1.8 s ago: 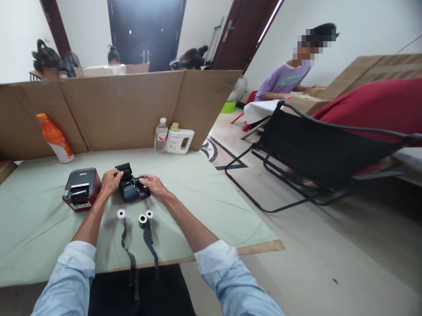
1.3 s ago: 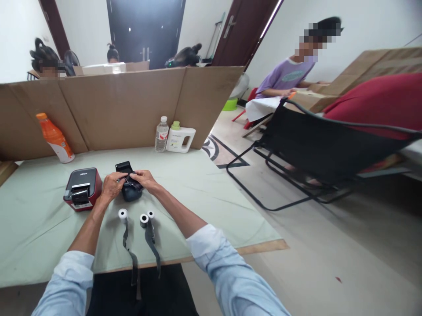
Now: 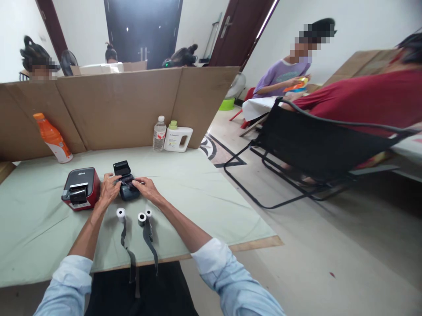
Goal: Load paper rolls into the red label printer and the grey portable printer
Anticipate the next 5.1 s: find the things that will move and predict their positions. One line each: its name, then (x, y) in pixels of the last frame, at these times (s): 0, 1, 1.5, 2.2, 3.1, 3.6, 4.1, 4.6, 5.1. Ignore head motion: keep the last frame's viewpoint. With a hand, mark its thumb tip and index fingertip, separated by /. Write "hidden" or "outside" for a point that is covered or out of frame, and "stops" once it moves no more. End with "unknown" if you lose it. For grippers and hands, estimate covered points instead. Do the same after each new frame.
grey portable printer: (129, 190) (127, 190) (127, 190) (126, 189) (125, 190) (127, 190) (128, 189) (127, 188) (142, 182)
left hand: (119, 181)/(121, 177) (120, 188)/(124, 180) (124, 188)/(126, 186) (118, 179)/(116, 167) (119, 188)/(123, 182) (124, 203)/(122, 185) (125, 201)/(123, 183) (124, 202)/(121, 182) (138, 195)/(139, 174)
right hand: (132, 182)/(131, 182) (130, 196)/(129, 183) (129, 192)/(126, 185) (132, 191)/(127, 190) (129, 197)/(128, 192) (131, 203)/(130, 183) (131, 202)/(133, 179) (130, 202)/(133, 180) (145, 194)/(147, 174)

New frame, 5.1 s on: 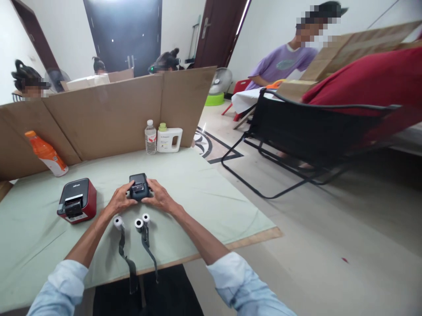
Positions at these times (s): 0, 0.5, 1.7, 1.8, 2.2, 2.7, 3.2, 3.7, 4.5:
grey portable printer: (138, 188) (153, 190) stops
red label printer: (77, 200) (77, 200) (73, 208) (75, 207) (100, 197) (115, 194) stops
left hand: (135, 202)/(134, 181) (145, 204)/(151, 184) (66, 209)/(72, 205) (66, 210)/(73, 205) (94, 202)/(97, 193) (114, 202)/(114, 187) (113, 202)/(111, 187) (107, 197)/(108, 186) (109, 207)/(109, 199)
right hand: (142, 200)/(142, 179) (156, 201)/(158, 181) (77, 217)/(78, 199) (74, 218)/(74, 202) (103, 206)/(100, 191) (124, 203)/(119, 186) (126, 206)/(123, 184) (126, 207)/(124, 182) (128, 207)/(127, 181)

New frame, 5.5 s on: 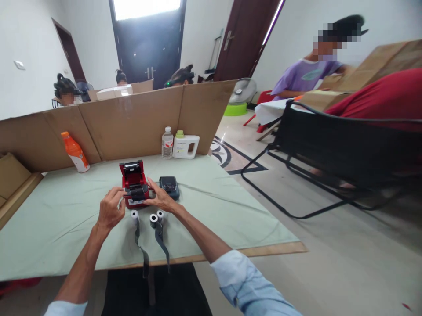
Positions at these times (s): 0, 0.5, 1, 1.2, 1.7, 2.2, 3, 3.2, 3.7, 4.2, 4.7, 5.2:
white paper roll with dark tail: (134, 187) (134, 187) (134, 187) (134, 187) (134, 187) (134, 189) (134, 173) (160, 191) (173, 217) (169, 213) (163, 208) (163, 208)
right hand: (143, 203)/(145, 177) (145, 203)/(145, 178) (143, 205)/(143, 181) (144, 203)/(142, 181) (144, 201)/(141, 180) (140, 189)/(133, 187) (138, 167)/(137, 171) (179, 196)/(179, 200) (191, 236)/(190, 241) (178, 269)/(174, 257) (179, 246)/(177, 250) (153, 223)/(149, 220)

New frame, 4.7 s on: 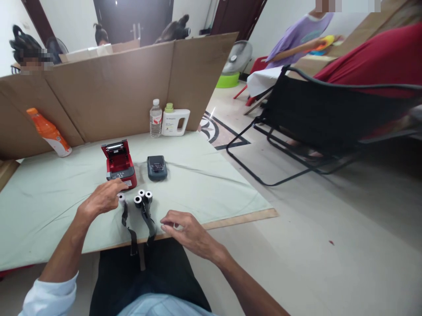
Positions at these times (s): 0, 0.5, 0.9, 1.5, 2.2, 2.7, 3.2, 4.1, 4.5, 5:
white paper roll with dark tail: (121, 198) (120, 199) (119, 195) (122, 207) (125, 207) (126, 214) (128, 219) (127, 195) (118, 189) (114, 183)
left hand: (117, 194)/(131, 190) (119, 201)/(124, 198) (113, 198)/(119, 191) (120, 214)/(134, 198) (126, 222)/(134, 187) (123, 222)/(141, 199) (129, 235)/(134, 199) (119, 202)/(127, 194) (107, 195)/(117, 188) (105, 188)/(112, 182)
right hand: (163, 226)/(161, 229) (137, 207)/(133, 204) (124, 200)/(125, 185) (124, 206)/(122, 202) (127, 209)/(128, 208) (128, 217)/(127, 215) (131, 222)/(131, 221) (128, 192)/(122, 198) (120, 192)/(114, 192) (117, 197)/(114, 184)

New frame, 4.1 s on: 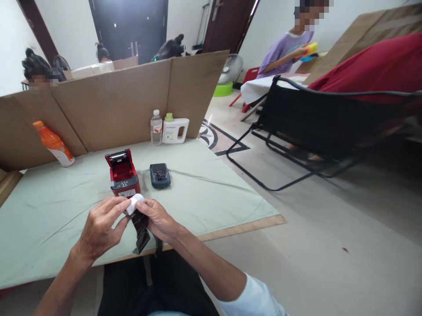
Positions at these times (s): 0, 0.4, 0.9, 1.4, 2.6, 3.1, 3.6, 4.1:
white paper roll with dark tail: (134, 205) (125, 198) (120, 192) (121, 173) (127, 193) (132, 206) (132, 231) (131, 205)
left hand: (126, 212)/(135, 204) (113, 204)/(124, 198) (111, 198)/(118, 192) (113, 175)/(120, 171) (120, 197)/(126, 192) (128, 215)/(139, 200) (129, 234)/(155, 216) (123, 216)/(134, 207)
right hand: (136, 202)/(129, 208) (127, 202)/(121, 202) (124, 207)/(120, 193) (127, 193)/(126, 185) (131, 199)/(130, 187) (133, 206)/(131, 205) (135, 228)/(132, 223) (131, 205)/(129, 205)

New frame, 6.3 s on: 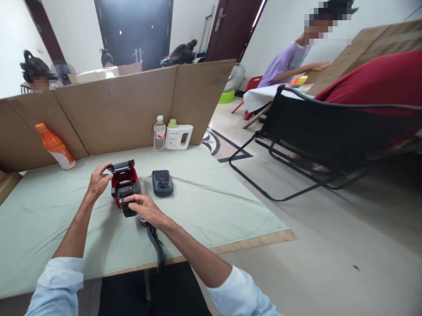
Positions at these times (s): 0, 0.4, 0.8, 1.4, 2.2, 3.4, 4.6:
red label printer: (125, 186) (124, 187) (124, 188) (125, 188) (125, 188) (123, 192) (75, 201)
left hand: (112, 175)/(112, 163) (117, 197)/(118, 184) (118, 200)/(118, 185) (118, 201)/(118, 186) (123, 201)/(117, 182) (124, 204)/(118, 184) (75, 213)/(65, 198)
right hand: (126, 206)/(123, 202) (128, 210)/(126, 209) (135, 197)/(133, 178) (134, 199)/(133, 182) (134, 205)/(136, 177) (133, 206)/(137, 180) (79, 224)/(83, 190)

